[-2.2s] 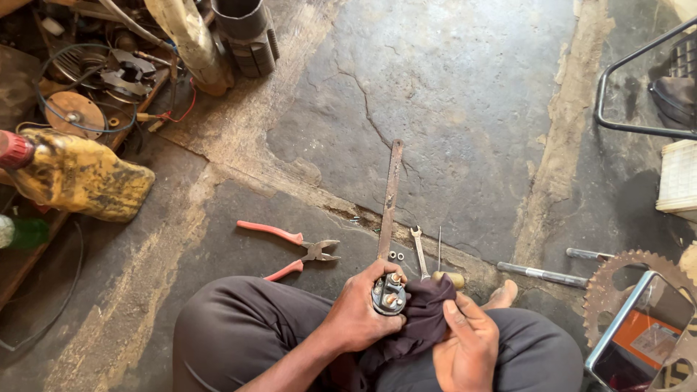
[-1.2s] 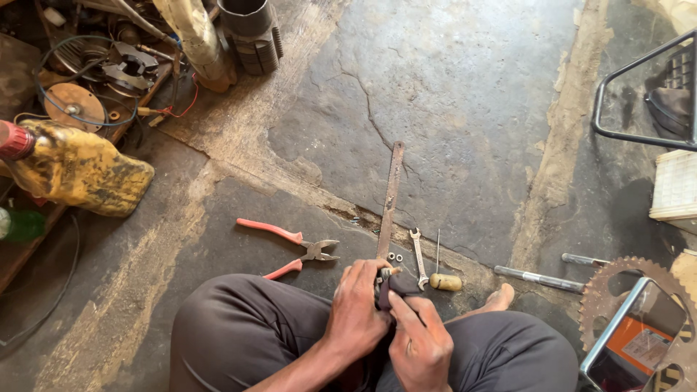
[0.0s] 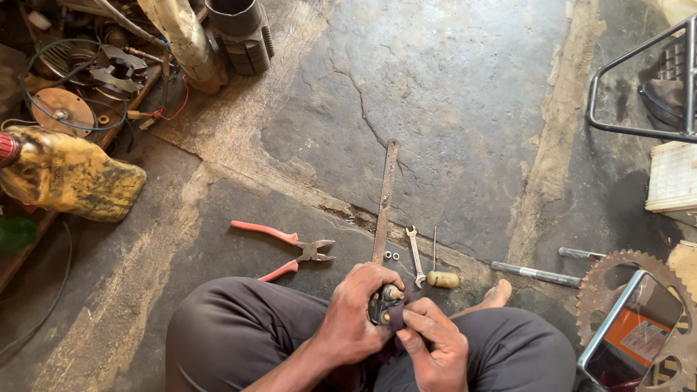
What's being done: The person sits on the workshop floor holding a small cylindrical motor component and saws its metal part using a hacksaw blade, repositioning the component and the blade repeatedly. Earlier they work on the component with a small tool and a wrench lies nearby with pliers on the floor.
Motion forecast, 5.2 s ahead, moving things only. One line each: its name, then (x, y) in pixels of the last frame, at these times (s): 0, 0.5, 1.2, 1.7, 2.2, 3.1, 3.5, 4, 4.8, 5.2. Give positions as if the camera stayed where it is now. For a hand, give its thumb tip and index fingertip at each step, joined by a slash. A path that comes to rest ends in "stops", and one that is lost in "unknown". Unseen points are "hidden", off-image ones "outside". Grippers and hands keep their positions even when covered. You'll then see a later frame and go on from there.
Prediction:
black cylindrical starter solenoid: (384, 304) (389, 310) (392, 303) (399, 290) (393, 304) (317, 244) (348, 250) (360, 257) (359, 266) (357, 267)
dark purple cloth rag: (401, 316) (411, 313) (414, 320) (397, 313) (420, 316) (349, 350) stops
rusty hacksaw blade: (386, 203) (386, 203) (386, 203) (386, 203) (386, 203) (386, 203) (386, 203) (404, 203) (395, 272) (394, 268)
left hand: (396, 311)/(395, 285) (403, 315)/(397, 287) (404, 304)/(398, 274) (405, 308)/(403, 269) (402, 327)/(408, 285) (338, 266)/(325, 221) (378, 267)/(359, 230) (379, 268)/(367, 238) (373, 275)/(366, 244) (370, 273)/(363, 245)
right hand: (399, 330)/(398, 316) (400, 329)/(406, 321) (405, 332)/(416, 327) (412, 321)/(404, 310) (430, 319)/(439, 308) (391, 364)/(383, 353) (397, 224)/(412, 217) (407, 217)/(408, 209) (382, 320)/(393, 267) (376, 313)/(392, 268)

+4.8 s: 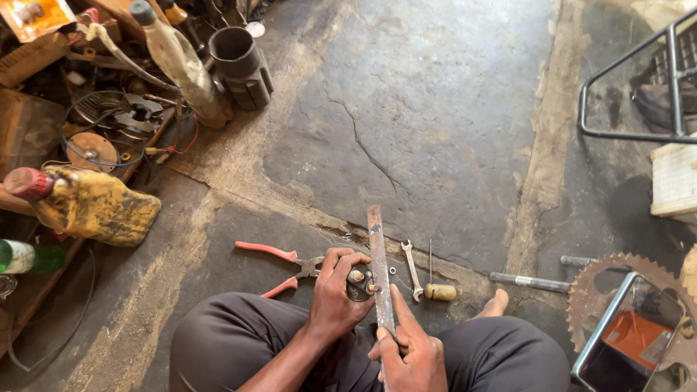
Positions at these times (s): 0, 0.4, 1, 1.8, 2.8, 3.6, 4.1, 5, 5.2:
black cylindrical starter solenoid: (359, 282) (358, 283) (360, 282) (401, 356) (416, 362) (418, 368) stops
rusty hacksaw blade: (381, 281) (379, 277) (382, 284) (580, 372) (550, 319) (543, 314) (545, 327) (540, 326) (546, 316)
left hand: (374, 290)/(364, 260) (371, 289)/(363, 261) (380, 291)/(364, 266) (442, 369)/(412, 340) (447, 379)/(426, 348) (393, 327)/(429, 360) stops
right hand: (384, 335)/(393, 282) (378, 328)/(392, 283) (380, 327)/(391, 279) (527, 351)/(557, 332) (458, 362)/(460, 348) (456, 374)/(460, 356) (460, 378)/(470, 358) stops

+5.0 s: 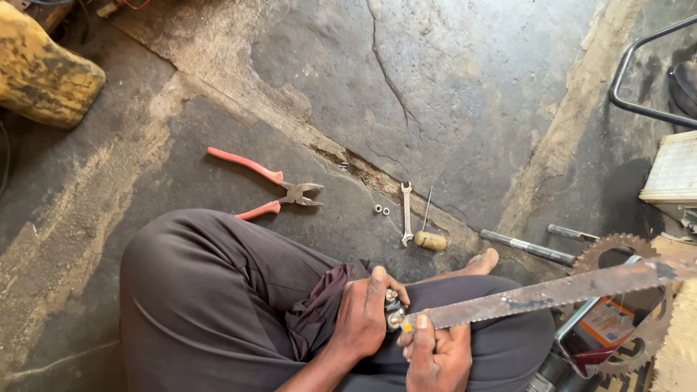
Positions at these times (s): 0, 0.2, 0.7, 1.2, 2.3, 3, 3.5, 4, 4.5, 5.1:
rusty hacksaw blade: (539, 296) (546, 287) (544, 296) (539, 301) (532, 274) (544, 297) (536, 284) (544, 295) (544, 291) (535, 297)

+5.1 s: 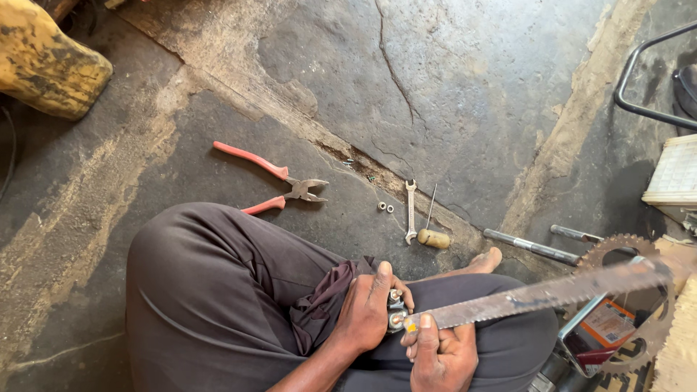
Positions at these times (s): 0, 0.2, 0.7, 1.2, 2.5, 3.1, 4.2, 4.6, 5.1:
rusty hacksaw blade: (537, 297) (540, 295) (547, 294) (532, 280) (545, 295) (551, 286) (547, 288) (545, 292) (538, 291)

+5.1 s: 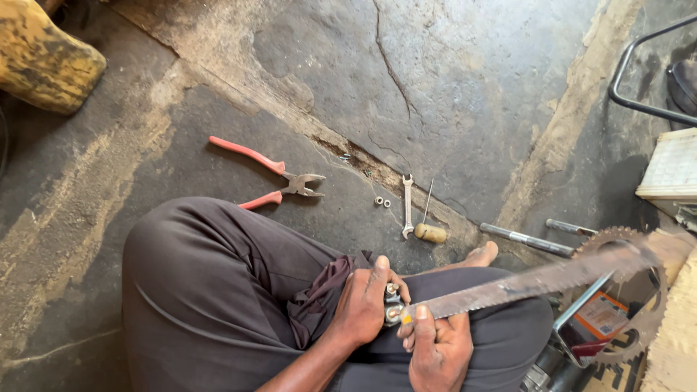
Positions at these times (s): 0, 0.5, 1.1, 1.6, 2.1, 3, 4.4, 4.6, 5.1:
rusty hacksaw blade: (534, 284) (542, 277) (541, 270) (544, 268) (524, 259) (525, 259) (524, 257) (526, 256) (532, 260)

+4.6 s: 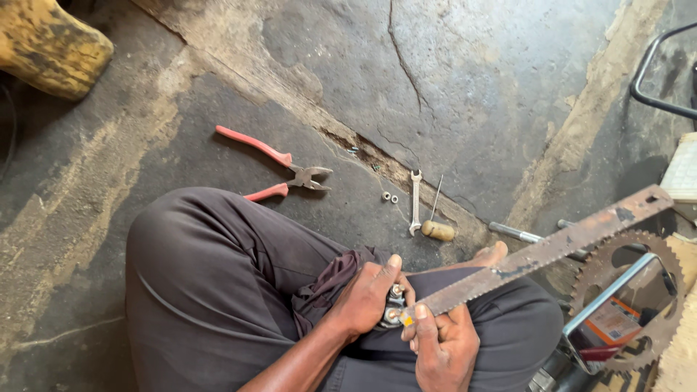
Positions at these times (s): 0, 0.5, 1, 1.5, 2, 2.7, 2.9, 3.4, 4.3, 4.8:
rusty hacksaw blade: (536, 257) (542, 261) (542, 260) (547, 265) (548, 264) (548, 274) (547, 274) (549, 271) (534, 305) (535, 289)
left hand: (396, 256)/(408, 304) (396, 256)/(408, 306) (397, 258)/(408, 306) (398, 259)/(408, 308) (397, 259)/(408, 307) (398, 258)/(409, 306) (400, 257)/(411, 306) (400, 258)/(410, 306) (380, 256)/(405, 298) (376, 271)/(401, 298)
right hand: (421, 306)/(424, 295) (422, 307)/(426, 296) (421, 307)/(425, 297) (421, 309)/(425, 296) (419, 310)/(425, 297) (424, 309)/(429, 301) (424, 311)/(429, 300) (423, 309)/(426, 302) (454, 325)/(454, 313) (426, 322)/(433, 307)

